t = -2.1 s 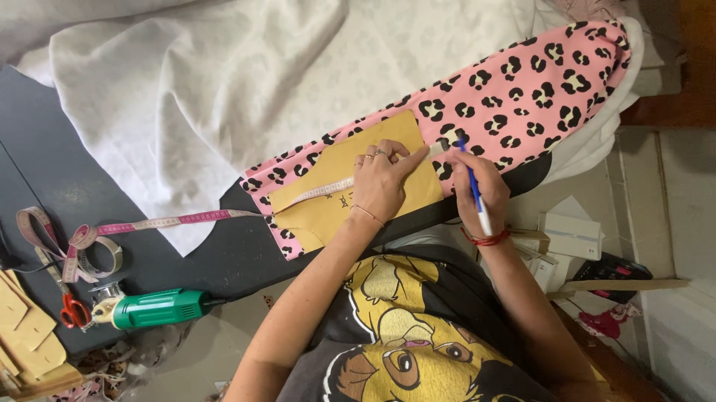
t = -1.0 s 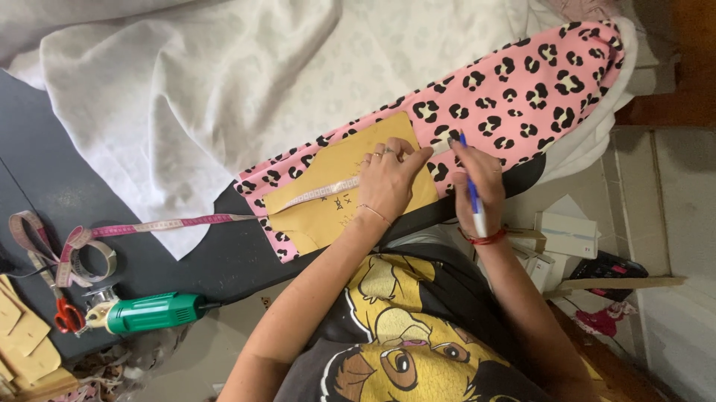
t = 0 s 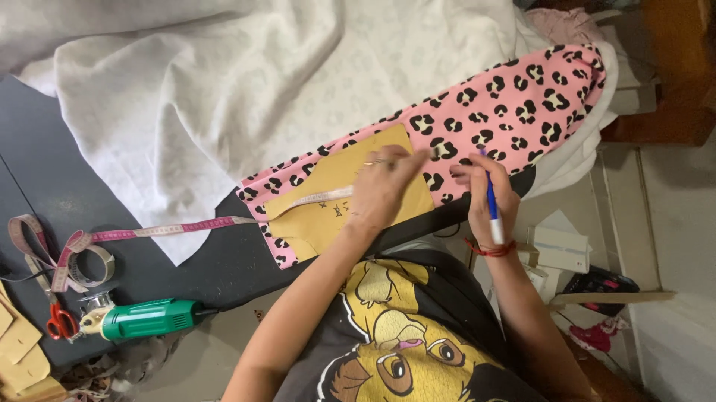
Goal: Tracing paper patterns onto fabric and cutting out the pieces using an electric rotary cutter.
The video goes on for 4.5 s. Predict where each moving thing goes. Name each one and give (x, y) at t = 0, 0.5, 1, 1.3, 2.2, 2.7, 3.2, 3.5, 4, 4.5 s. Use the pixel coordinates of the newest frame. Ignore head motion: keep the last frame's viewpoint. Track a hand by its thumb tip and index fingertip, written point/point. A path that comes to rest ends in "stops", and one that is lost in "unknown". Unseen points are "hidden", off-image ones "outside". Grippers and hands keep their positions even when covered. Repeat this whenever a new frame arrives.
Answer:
pink and white measuring tape: (168, 229) (170, 229) (176, 228) (171, 229) (171, 229) (171, 229) (171, 229) (176, 225) (125, 239) (112, 246)
blue and white pen: (491, 199) (447, 193) (449, 192) (474, 185) (467, 146) (464, 152) (489, 201) (461, 159) (484, 141) (504, 146)
tan paper pattern marked Del XL: (339, 190) (339, 194) (353, 192) (367, 181) (368, 182) (368, 182) (368, 182) (372, 188) (394, 180) (424, 160)
left hand: (407, 161)/(425, 148) (414, 215)/(406, 172) (370, 151)/(354, 116) (430, 223)/(437, 158) (441, 204)/(433, 136) (443, 204)/(432, 138) (416, 217)/(405, 167) (263, 226)/(268, 197) (158, 245)/(154, 238) (302, 224)/(286, 218)
right hand: (469, 164)/(464, 160) (425, 192)/(441, 183) (429, 192)/(442, 184) (453, 178)/(466, 173) (447, 132)/(451, 121) (447, 140)/(449, 135) (483, 200)/(479, 198) (436, 183)/(454, 171) (460, 168)/(475, 162) (486, 170)/(500, 171)

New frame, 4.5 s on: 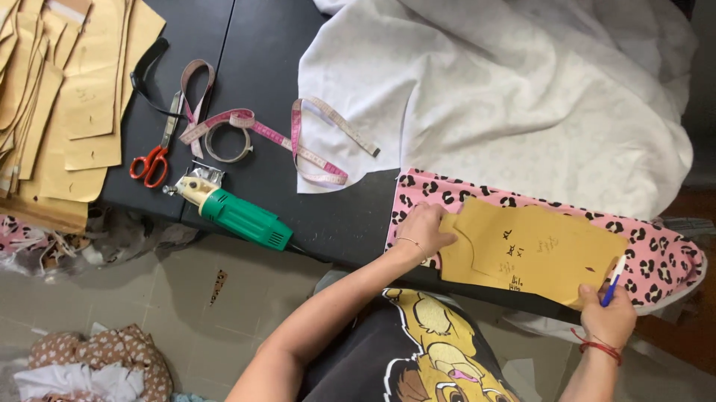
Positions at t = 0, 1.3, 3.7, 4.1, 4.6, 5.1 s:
blue and white pen: (613, 280) (564, 264) (589, 248) (573, 240) (559, 236) hidden
tan paper pattern marked Del XL: (539, 250) (480, 246) (499, 239) (530, 260) (502, 262) (516, 335)
tan paper pattern marked Esp XL: (454, 248) (399, 124) (440, 162) (459, 216) (455, 212) (472, 285)
left hand: (456, 236)/(440, 222) (408, 221)/(412, 216) (427, 200)/(442, 194) (436, 265)/(471, 271) (421, 244)/(430, 214) (433, 306)/(447, 307)
right hand: (586, 289)/(596, 297) (539, 269)/(549, 267) (564, 255)/(564, 247) (574, 249)/(556, 253) (544, 244)/(544, 244) (516, 344)/(524, 328)

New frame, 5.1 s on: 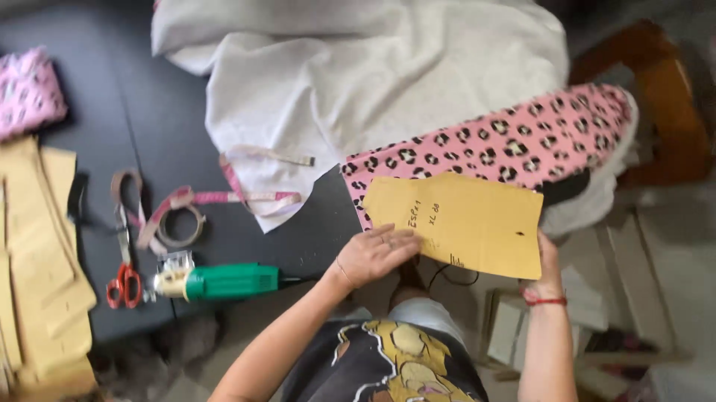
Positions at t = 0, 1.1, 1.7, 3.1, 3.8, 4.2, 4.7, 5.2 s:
blue and white pen: hidden outside outside (112, 301) (191, 232) stops
tan paper pattern marked Del XL: (509, 240) outside outside hidden hidden hidden hidden hidden
tan paper pattern marked Esp XL: (447, 219) outside outside hidden hidden hidden hidden hidden
green electric rotary cutter: (218, 280) hidden hidden (223, 307) (583, 270) (594, 236) (587, 210) (572, 172)
left hand: (410, 247)/(422, 241) outside outside (131, 323)/(124, 316) (436, 209)/(439, 206) (521, 211)/(532, 188) (518, 206)/(533, 183) (518, 205)/(531, 182)
right hand: (510, 246)/(510, 230) outside outside (245, 325)/(231, 288) (559, 280)/(579, 265) (569, 242)/(589, 230) (561, 216)/(580, 206) (545, 179)/(562, 171)

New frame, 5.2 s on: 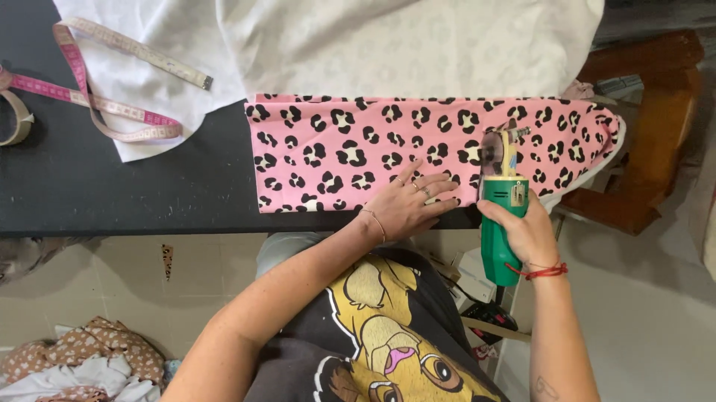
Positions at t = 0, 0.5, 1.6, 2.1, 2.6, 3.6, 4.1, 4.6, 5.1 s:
green electric rotary cutter: (503, 208) (518, 169) (491, 99) (432, 94) (400, 78) (346, 105) (304, 111) (371, 121) (441, 274)
left hand: (438, 215)/(459, 199) (433, 204)/(455, 199) (428, 208)/(443, 199) (425, 208)/(441, 202) (422, 207)/(442, 205) (334, 180)/(338, 170) (330, 178)/(336, 168) (338, 183)/(346, 171) (227, 212)/(237, 214)
right hand: (473, 203)/(499, 196) (491, 168)/(506, 161) (506, 133)/(487, 99) (446, 128)/(432, 93) (414, 117)/(402, 86) (365, 137)/(350, 103) (313, 151)/(316, 105) (373, 164)/(374, 106) (424, 300)/(450, 265)

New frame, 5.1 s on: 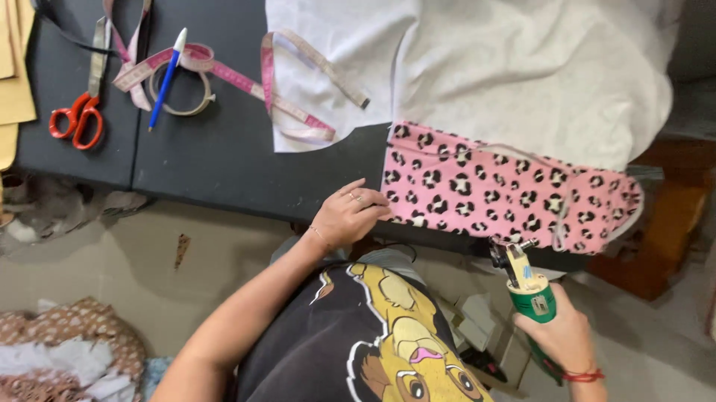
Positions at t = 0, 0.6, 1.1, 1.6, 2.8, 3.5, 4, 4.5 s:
green electric rotary cutter: (531, 297) (420, 282) (410, 274) (417, 251) (384, 226) (372, 225) (414, 237) (456, 249)
small pink fabric scrap: hidden hidden (382, 201) (380, 195) (366, 192) (270, 226) outside hidden
left hand: (383, 210)/(390, 213) (371, 217)/(378, 217) (368, 213)/(373, 215) (373, 216)/(372, 213) (359, 206)/(350, 200) (249, 217)/(252, 215) outside (172, 196)/(181, 189)
right hand: (516, 317)/(536, 291) (400, 291)/(422, 282) (389, 275)/(410, 274) (390, 258)/(421, 250) (356, 214)/(392, 219) (350, 229)/(376, 215) unknown

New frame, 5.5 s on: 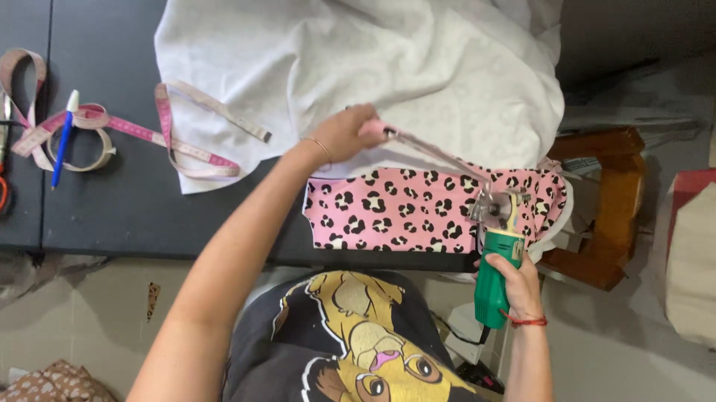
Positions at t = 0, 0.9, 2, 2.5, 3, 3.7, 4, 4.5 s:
green electric rotary cutter: (500, 255) (515, 218) (350, 191) (308, 203) (254, 218) (491, 225) (505, 195) (500, 209)
pink leopard-print fabric piece: (394, 210) (394, 210) (394, 210) hidden hidden (391, 214) (357, 205) (362, 205)
long pink fabric offcut strip: (420, 147) (414, 153) outside outside hidden hidden hidden hidden
left hand: (385, 144)/(379, 128) (364, 154)/(357, 159) outside outside (91, 293)/(93, 289) (319, 201)/(304, 181) (283, 183)/(273, 170) (273, 187)/(261, 173)
right hand: (473, 254)/(486, 245) (492, 221)/(509, 215) (322, 205)/(347, 188) unknown

